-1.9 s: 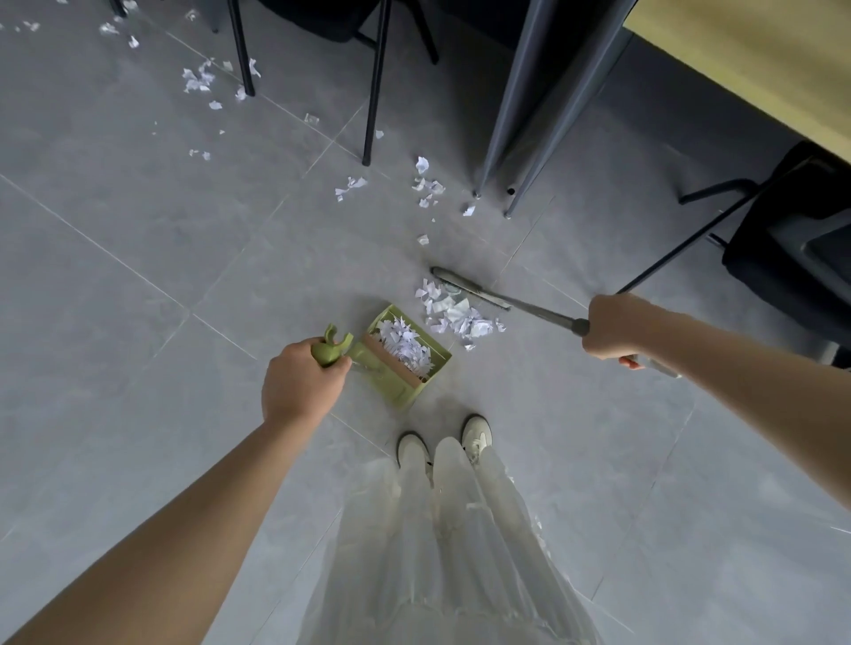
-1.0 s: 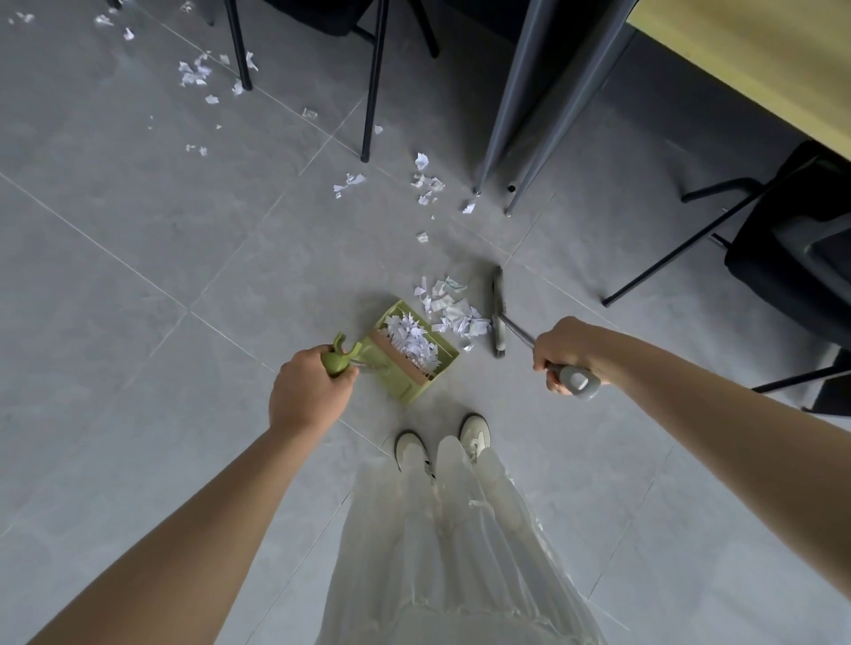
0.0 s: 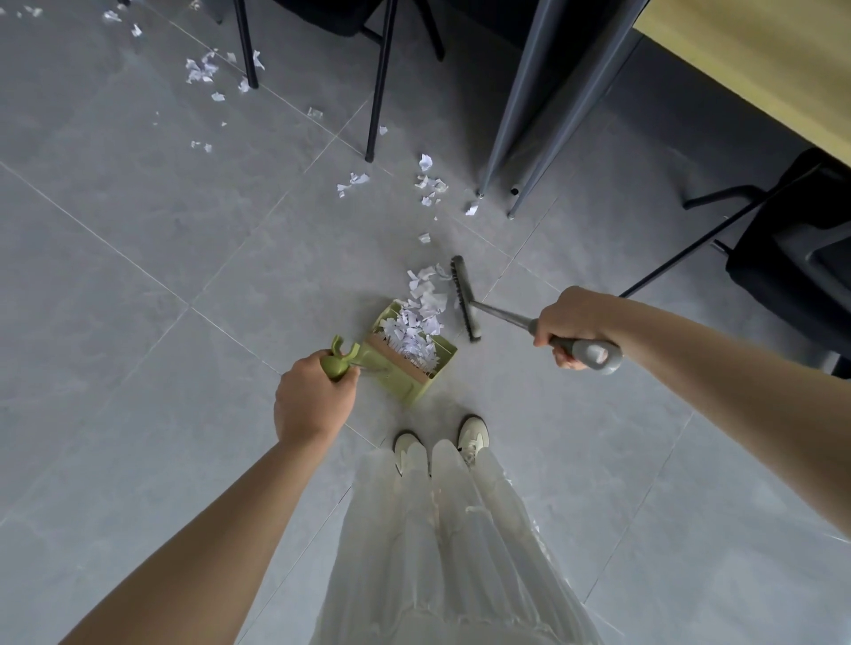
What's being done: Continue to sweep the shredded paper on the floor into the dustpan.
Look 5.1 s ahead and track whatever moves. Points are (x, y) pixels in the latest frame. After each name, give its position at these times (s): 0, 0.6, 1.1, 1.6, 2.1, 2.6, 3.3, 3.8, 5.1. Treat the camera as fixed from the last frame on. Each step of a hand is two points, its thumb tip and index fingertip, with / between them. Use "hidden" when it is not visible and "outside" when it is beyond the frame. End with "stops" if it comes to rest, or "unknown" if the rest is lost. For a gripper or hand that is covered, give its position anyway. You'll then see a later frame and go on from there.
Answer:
green long-handled dustpan: (403, 355) (406, 356) (405, 365) (403, 373) (404, 377) (398, 382) (381, 337) (364, 318) (302, 207)
gray broom: (509, 318) (492, 322) (492, 383) (511, 359) (492, 353) (471, 387) (465, 348) (461, 328) (445, 165)
left hand: (351, 364)/(344, 373) (351, 367)/(343, 383) (355, 374)/(348, 386) (350, 387)/(345, 396) (346, 399)/(340, 415) (345, 407)/(352, 409) (335, 374)/(337, 387) (321, 367)/(321, 369) (264, 245)/(269, 255)
right hand: (551, 344)/(548, 340) (538, 350)/(532, 349) (547, 413)/(543, 411) (566, 390)/(561, 388) (533, 384)/(531, 386) (523, 422)/(513, 421) (523, 377)/(520, 379) (515, 361)/(511, 362) (499, 189)/(500, 191)

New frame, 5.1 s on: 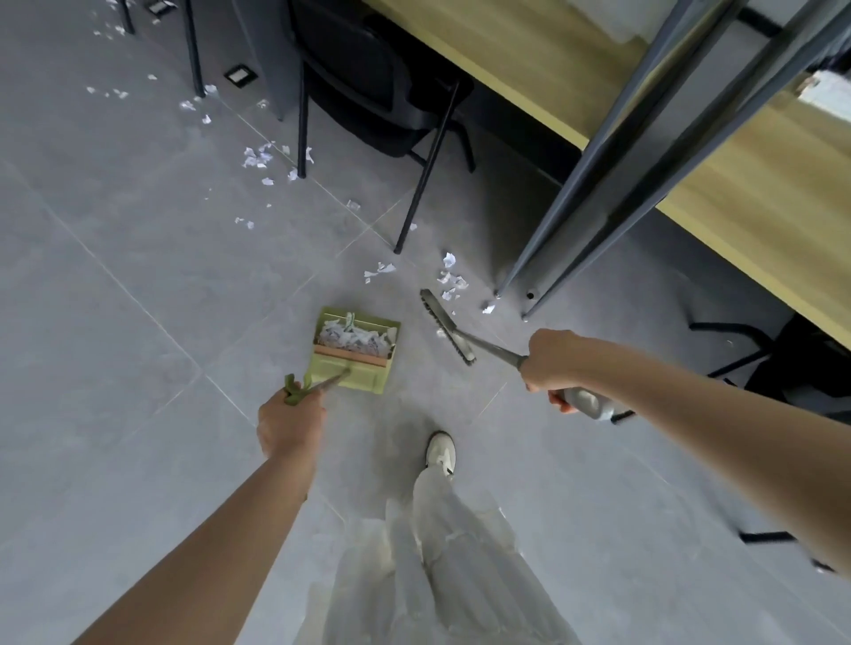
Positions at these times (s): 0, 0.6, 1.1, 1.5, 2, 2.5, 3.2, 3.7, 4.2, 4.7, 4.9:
green long-handled dustpan: (352, 354) (358, 278) (318, 229) (261, 195) (245, 168) (238, 155) (239, 141) (247, 140) (213, 146) (98, 152) (55, 154)
gray broom: (496, 351) (525, 271) (439, 250) (363, 216) (412, 175) (346, 174) (393, 164) (399, 142) (381, 160) (239, 204) (183, 199)
left hand: (313, 386)/(316, 399) (306, 305)/(310, 314) (249, 253)/(254, 259) (198, 209)/(203, 218) (180, 192)/(184, 200) (166, 171)/(172, 186) (169, 168)/(176, 176) (178, 170)/(182, 180) (140, 173)/(147, 185) (16, 175)/(30, 189) outside
right hand: (544, 382)/(546, 387) (544, 284)/(547, 287) (460, 273)/(454, 273) (388, 228)/(387, 220) (419, 196)/(421, 196) (361, 195)/(360, 190) (403, 177)/(405, 176) (422, 169)/(420, 172) (411, 180)/(406, 178) (257, 221)/(248, 216) (193, 215)/(185, 205)

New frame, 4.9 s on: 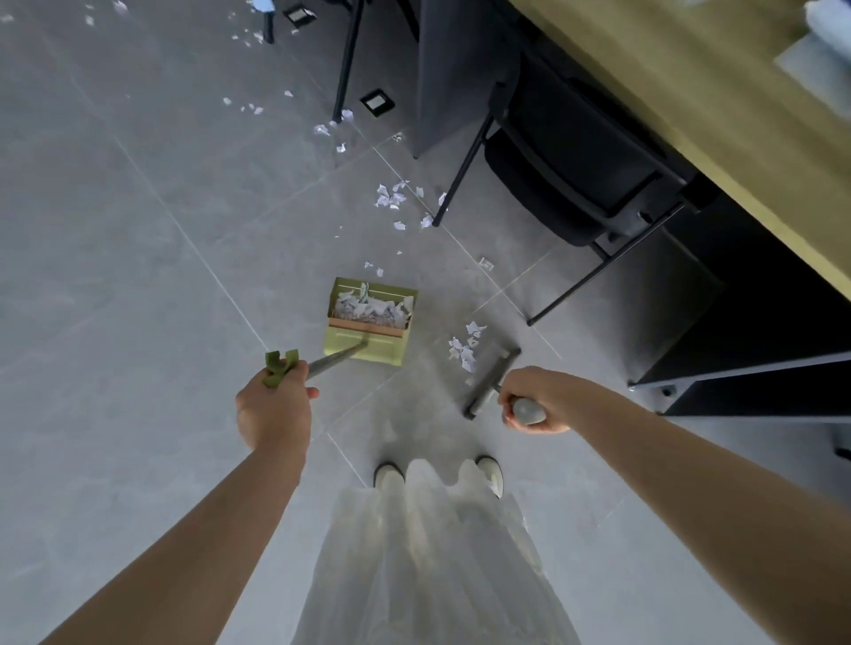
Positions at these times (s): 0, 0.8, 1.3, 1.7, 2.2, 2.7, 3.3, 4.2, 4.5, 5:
green long-handled dustpan: (368, 323) (282, 235) (247, 165) (246, 138) (257, 116) (241, 88) (191, 41) outside outside outside
gray broom: (500, 390) (403, 257) (377, 192) (441, 196) (403, 164) (361, 123) (280, 76) (319, 17) (315, 13) outside
left hand: (293, 358)/(301, 369) (211, 259)/(217, 274) (176, 182)/(184, 195) (170, 149)/(179, 163) (178, 118)/(182, 128) (161, 89)/(167, 106) (113, 41)/(121, 60) outside outside outside
right hand: (511, 412)/(509, 404) (404, 271)/(402, 263) (391, 212)/(386, 200) (450, 211)/(440, 210) (409, 190)/(403, 185) (373, 146)/(368, 127) (276, 98)/(268, 85) (313, 31)/(312, 27) (325, 21)/(314, 11) outside

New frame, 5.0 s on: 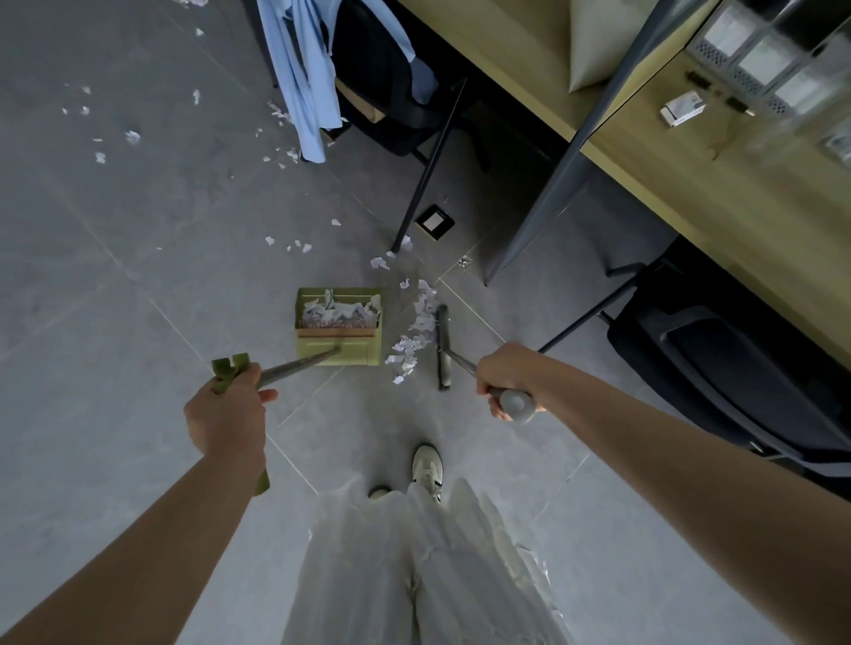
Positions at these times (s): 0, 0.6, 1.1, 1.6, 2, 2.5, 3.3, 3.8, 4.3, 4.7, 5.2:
green long-handled dustpan: (338, 328) (322, 328) (314, 322) (297, 311) (244, 322) (131, 334) (52, 319) (38, 284) (48, 191) (47, 145) (73, 138)
gray broom: (467, 364) (488, 349) (460, 310) (447, 287) (413, 319) (303, 358) (221, 370) (184, 294) (178, 198) (190, 176) (266, 178)
left hand: (249, 358)/(256, 375) (230, 367)/(236, 383) (228, 361)/(230, 373) (207, 364)/(207, 373) (157, 361)/(158, 373) (45, 351)/(57, 368) outside outside outside outside outside
right hand: (493, 389)/(488, 387) (512, 380)/(502, 381) (488, 331)/(482, 329) (465, 318)/(466, 316) (445, 360)/(444, 356) (326, 395)/(320, 398) (226, 380)/(215, 366) (187, 307)/(183, 294) (190, 216)/(186, 204) (205, 197)/(197, 183) (275, 204)/(266, 200)

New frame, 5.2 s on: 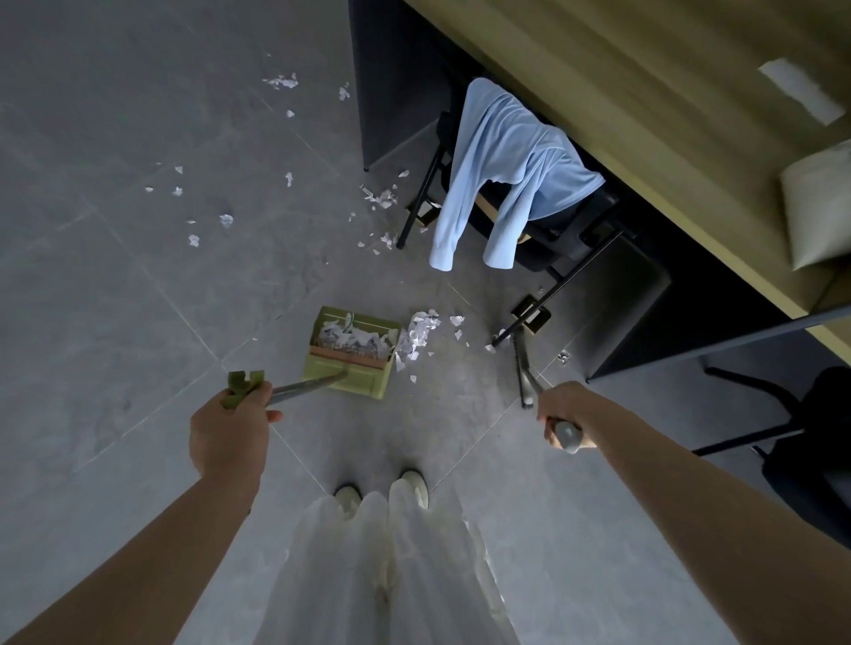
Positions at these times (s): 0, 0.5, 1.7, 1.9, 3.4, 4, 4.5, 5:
green long-handled dustpan: (351, 355) (362, 358) (353, 323) (335, 302) (238, 239) (279, 238) (264, 219) (199, 202)
gray broom: (536, 387) (500, 397) (468, 351) (466, 318) (421, 276) (455, 252) (422, 270) (329, 271)
left hand: (260, 378)/(266, 393) (271, 375)/(278, 394) (273, 344)/(280, 360) (257, 320)/(264, 335) (171, 255)/(178, 269) (201, 251)/(203, 264) (184, 234)/(189, 247) (120, 211)/(128, 226)
right hand: (553, 421)/(543, 415) (505, 429)/(506, 422) (497, 383)/(495, 381) (480, 348)/(480, 347) (430, 301)/(426, 299) (456, 276)/(455, 275) (435, 309)/(430, 309) (325, 307)/(315, 297)

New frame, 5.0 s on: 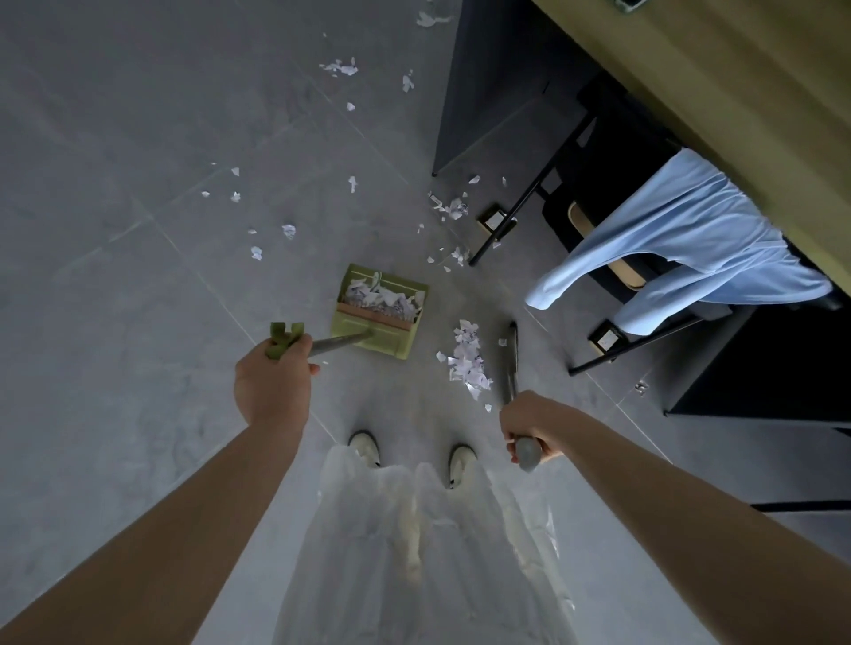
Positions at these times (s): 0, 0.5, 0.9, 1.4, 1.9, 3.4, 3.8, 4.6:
green long-handled dustpan: (378, 314) (300, 286) (249, 262) (205, 252) (166, 242) (277, 65) (284, 90) (262, 93)
gray broom: (513, 388) (425, 356) (389, 308) (333, 320) (293, 361) (447, 121) (462, 144) (410, 131)
left hand: (299, 332)/(304, 345) (213, 300)/(221, 316) (162, 282)/(172, 299) (119, 267)/(129, 285) (70, 271)/(79, 284) (176, 71)/(180, 86) (179, 94)/(185, 112) (157, 96)/(164, 120)
right hand: (508, 428)/(507, 425) (424, 365)/(423, 350) (397, 328)/(403, 318) (368, 346)/(370, 341) (335, 384)/(340, 380) (474, 145)/(474, 142) (481, 167)/(477, 157) (426, 159)/(426, 151)

